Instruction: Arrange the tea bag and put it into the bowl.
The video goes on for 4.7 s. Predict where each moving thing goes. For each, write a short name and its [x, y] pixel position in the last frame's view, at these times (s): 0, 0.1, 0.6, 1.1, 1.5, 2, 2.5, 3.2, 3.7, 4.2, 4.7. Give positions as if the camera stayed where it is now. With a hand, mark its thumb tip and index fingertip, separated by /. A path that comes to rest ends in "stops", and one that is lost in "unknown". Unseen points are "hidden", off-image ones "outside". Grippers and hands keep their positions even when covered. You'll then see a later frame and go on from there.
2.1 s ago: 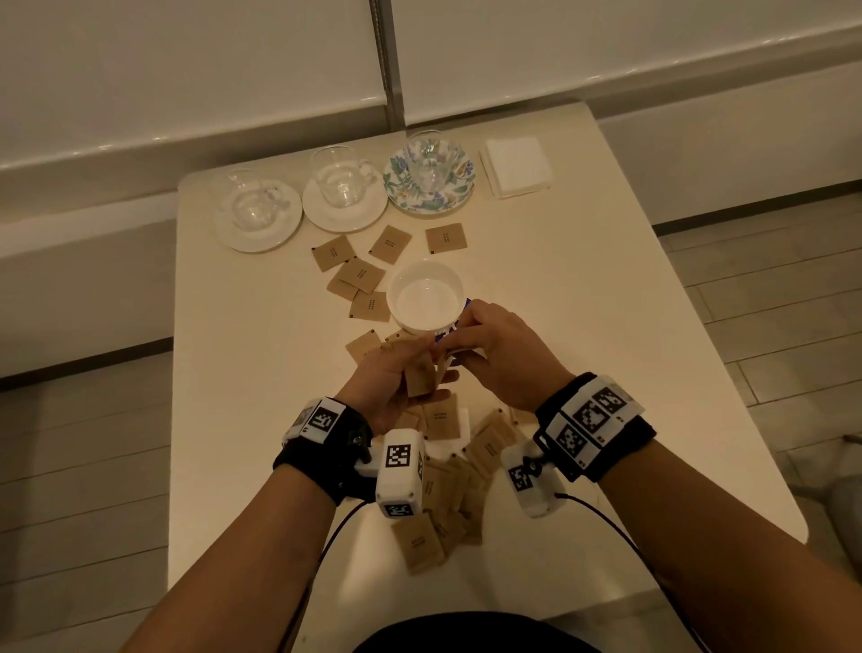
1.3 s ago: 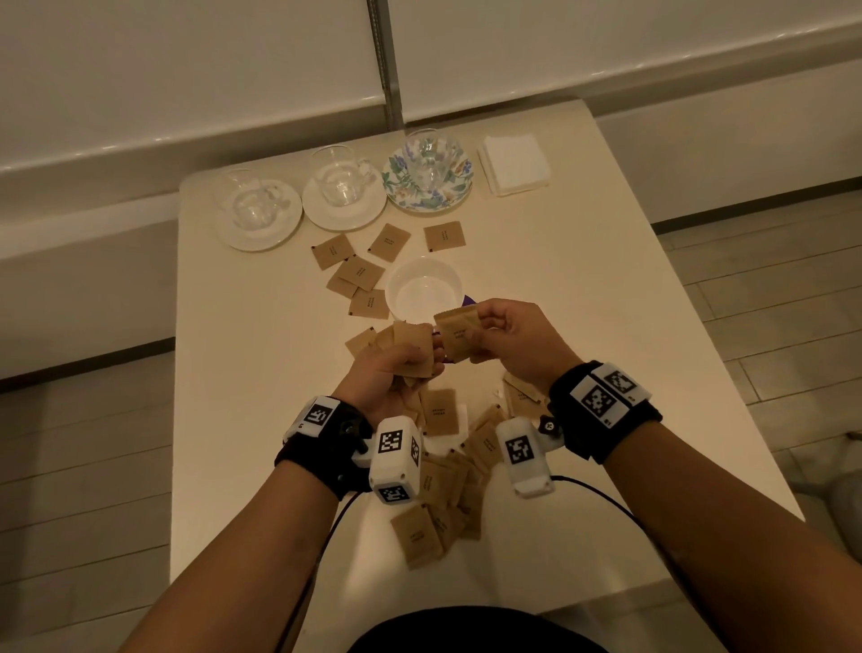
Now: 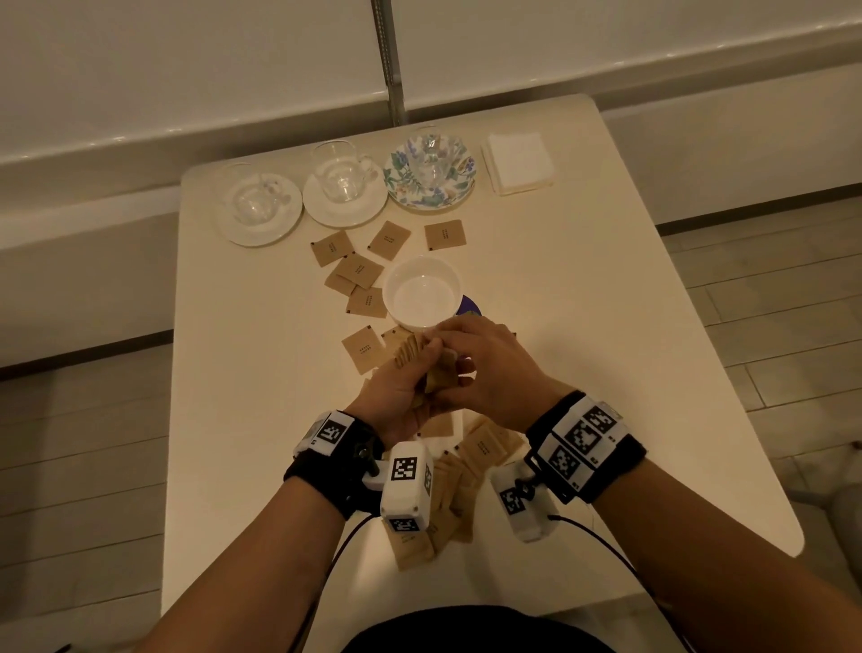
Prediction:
stack of brown tea bags: [422, 362] [423, 367] [426, 390] [411, 371] [412, 366] [416, 365] [419, 366] [424, 360] [422, 360] [422, 358] [429, 358]
brown tea bag: [527, 382] [527, 382] [527, 382] [529, 380] [522, 370] [522, 391] [510, 390] [475, 349] [477, 347] [471, 351] [452, 372]
left hand: [434, 336]/[454, 340] [444, 344]/[460, 348] [454, 382]/[466, 362] [442, 375]/[440, 360] [443, 373]/[440, 353] [450, 367]/[444, 353] [450, 365]/[447, 352] [447, 345]/[451, 344] [437, 336]/[450, 343] [446, 343]/[446, 338] [467, 347]/[465, 340]
right hand: [430, 393]/[422, 336] [429, 401]/[418, 327] [424, 425]/[410, 351] [516, 408]/[555, 373] [522, 388]/[538, 373] [518, 397]/[530, 360] [516, 389]/[508, 372] [477, 345]/[472, 331] [474, 345]/[475, 325] [464, 343]/[469, 332] [443, 386]/[432, 328]

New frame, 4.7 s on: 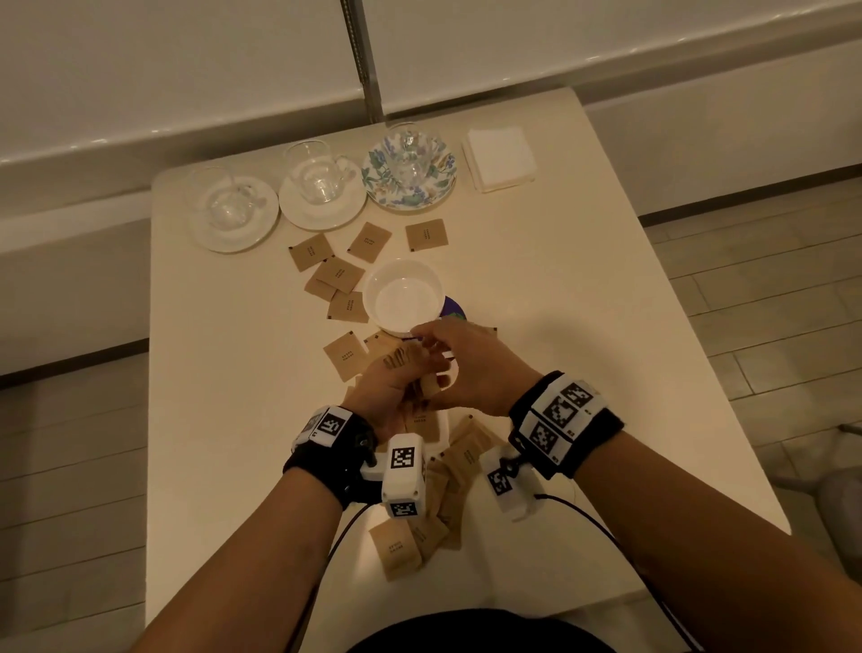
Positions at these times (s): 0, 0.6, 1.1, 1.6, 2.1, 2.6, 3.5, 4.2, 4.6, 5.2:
stack of brown tea bags: [409, 366] [414, 369] [395, 293] [381, 271] [364, 268] [328, 265] [370, 262] [330, 276] [328, 287] [341, 280]
left hand: [448, 354]/[447, 346] [446, 370]/[452, 344] [420, 308]/[431, 287] [389, 285]/[402, 261] [388, 290]/[389, 256] [352, 267]/[349, 251] [386, 279]/[397, 251] [345, 270]/[354, 256] [341, 296]/[352, 266] [369, 286]/[369, 267]
right hand: [425, 394]/[413, 335] [409, 398]/[401, 341] [413, 312]/[405, 278] [400, 270]/[399, 256] [390, 267]/[391, 256] [402, 272]/[403, 263] [397, 256]/[396, 245] [427, 255]/[431, 257] [424, 271]/[422, 269] [414, 284]/[426, 248]

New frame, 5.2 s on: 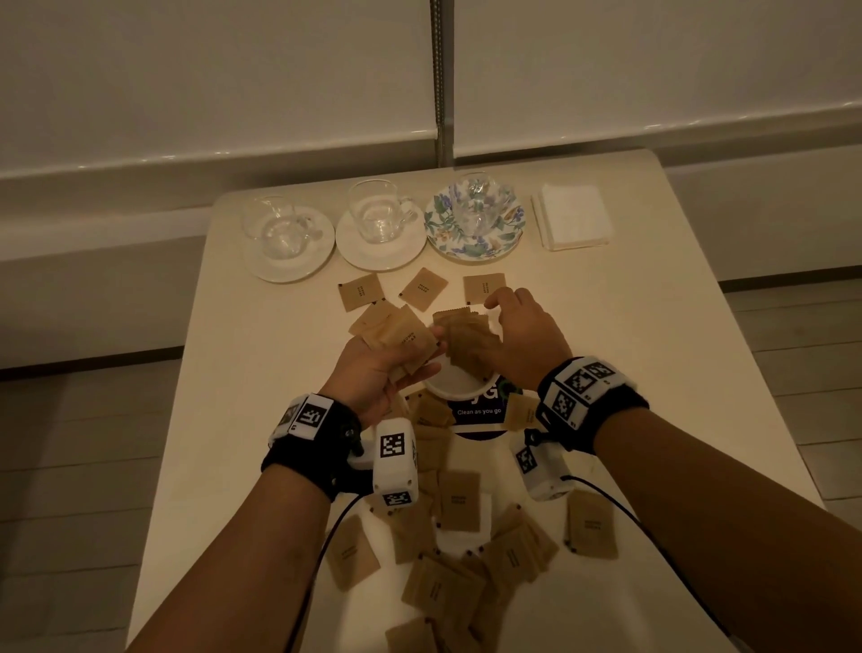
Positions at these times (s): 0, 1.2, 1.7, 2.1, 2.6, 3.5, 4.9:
stack of brown tea bags: [395, 334] [378, 330] [386, 327] [395, 327] stops
left hand: [424, 345]/[427, 323] [396, 321]/[406, 311] [405, 320]/[414, 308] [413, 317]/[422, 307] [410, 314]/[419, 306] [413, 312]/[425, 303] [415, 336]/[433, 329]
right hand: [471, 345]/[488, 306] [477, 342]/[486, 345] [472, 349]/[476, 329] [449, 356]/[460, 322] [443, 355]/[450, 340] [454, 320]/[450, 314] [457, 359]/[460, 346]

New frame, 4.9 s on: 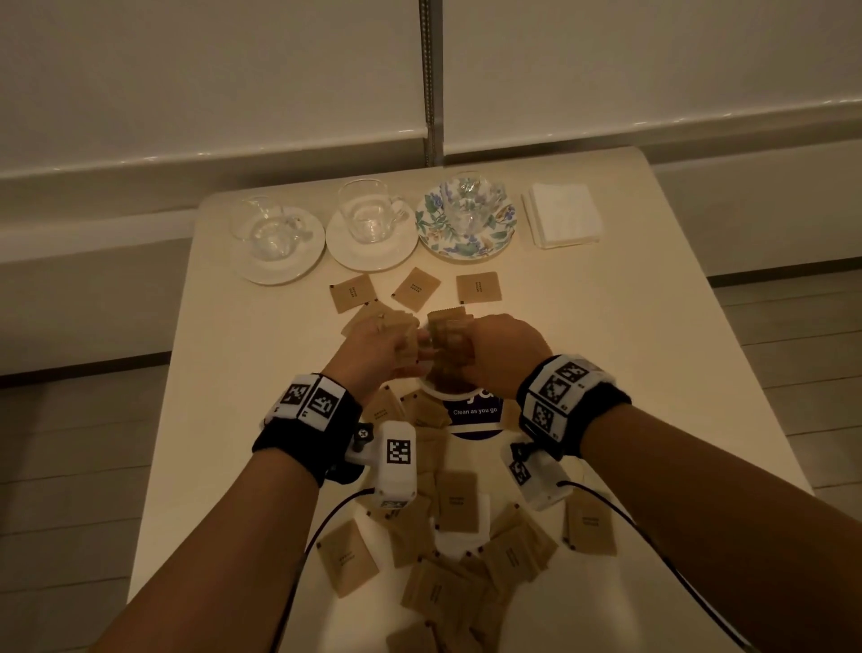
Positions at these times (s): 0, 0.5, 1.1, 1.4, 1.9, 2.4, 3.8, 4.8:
stack of brown tea bags: [392, 324] [409, 334] [445, 339] [447, 339] [457, 339] [461, 342] stops
left hand: [410, 336]/[428, 329] [433, 353]/[424, 317] [423, 347]/[402, 299] [422, 334]/[424, 332] [439, 351]/[428, 356] [464, 354]/[442, 354] [442, 363]/[438, 354] [445, 361]/[438, 364]
right hand: [452, 359]/[454, 345] [427, 328]/[422, 314] [450, 344]/[457, 338] [458, 355]/[468, 351] [475, 337]/[487, 330] [484, 346]/[490, 330] [475, 354]/[478, 331] [480, 325]/[484, 321]

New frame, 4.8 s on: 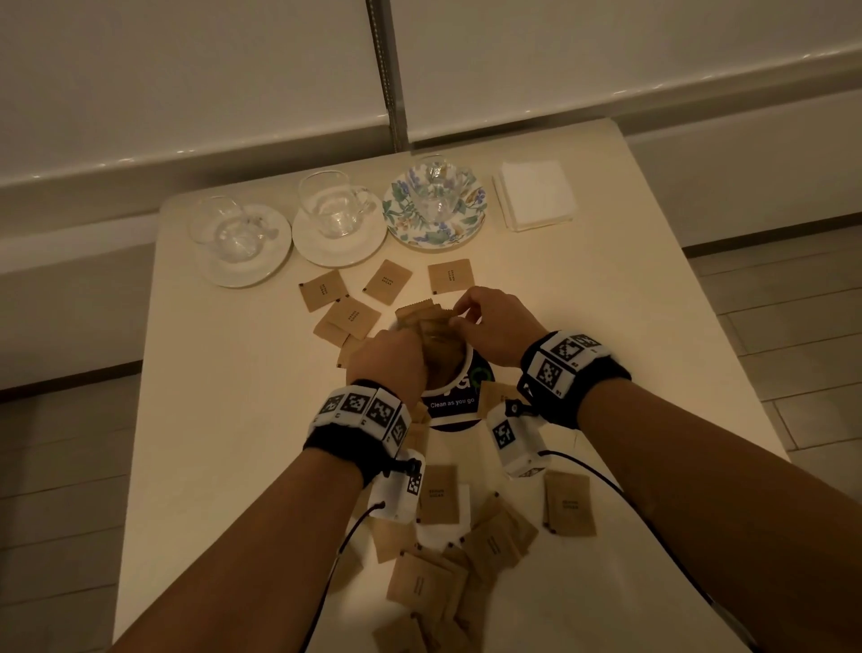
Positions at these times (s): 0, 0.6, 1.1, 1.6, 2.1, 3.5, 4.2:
brown tea bag: [496, 397] [497, 404] [477, 457] [450, 457] [437, 454] [423, 433] [416, 450]
small stack of brown tea bags: hidden [392, 449] [381, 452] [394, 455] [394, 455] [409, 452] [408, 458]
left hand: [418, 355]/[410, 359] [387, 366]/[390, 367] [392, 465]/[373, 428] [403, 453]/[391, 438] [407, 445]/[409, 430] [399, 408]/[430, 415] [412, 414]/[437, 426]
right hand: [451, 316]/[455, 311] [494, 406]/[513, 387] [479, 439]/[478, 437] [461, 454]/[457, 427] [444, 450]/[439, 429] [437, 426]/[429, 414] [423, 438]/[418, 418]

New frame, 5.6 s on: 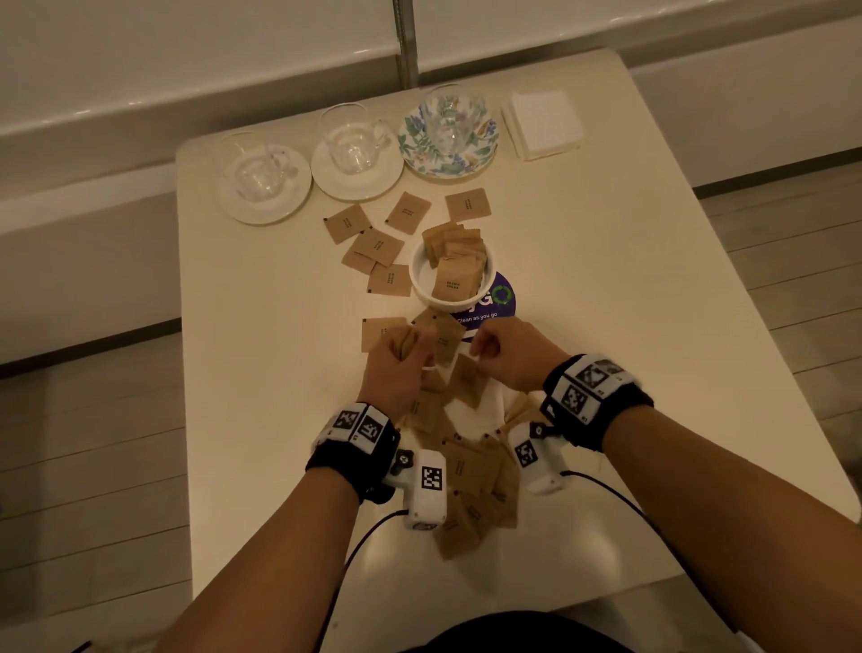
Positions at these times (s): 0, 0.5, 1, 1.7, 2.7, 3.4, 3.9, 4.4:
small stack of brown tea bags: [404, 343] [413, 351] [404, 346] [412, 319] [409, 306] [425, 311] [424, 305] [403, 297]
white paper napkin: [477, 412] [477, 405] [473, 389] [470, 342] [465, 357] [469, 356] [459, 354] [463, 342]
left hand: [435, 327]/[427, 348] [443, 351]/[451, 357] [442, 360]/[436, 354] [454, 327]/[445, 317] [453, 308]/[444, 306] [460, 325]/[451, 310] [465, 323]/[450, 302] [443, 312]/[448, 294]
right hand: [480, 359]/[474, 356] [464, 378]/[472, 355] [473, 375]/[486, 368] [450, 355]/[466, 328] [457, 333]/[460, 355] [463, 329]/[475, 349] [460, 349]/[455, 350] [455, 317]/[452, 288]

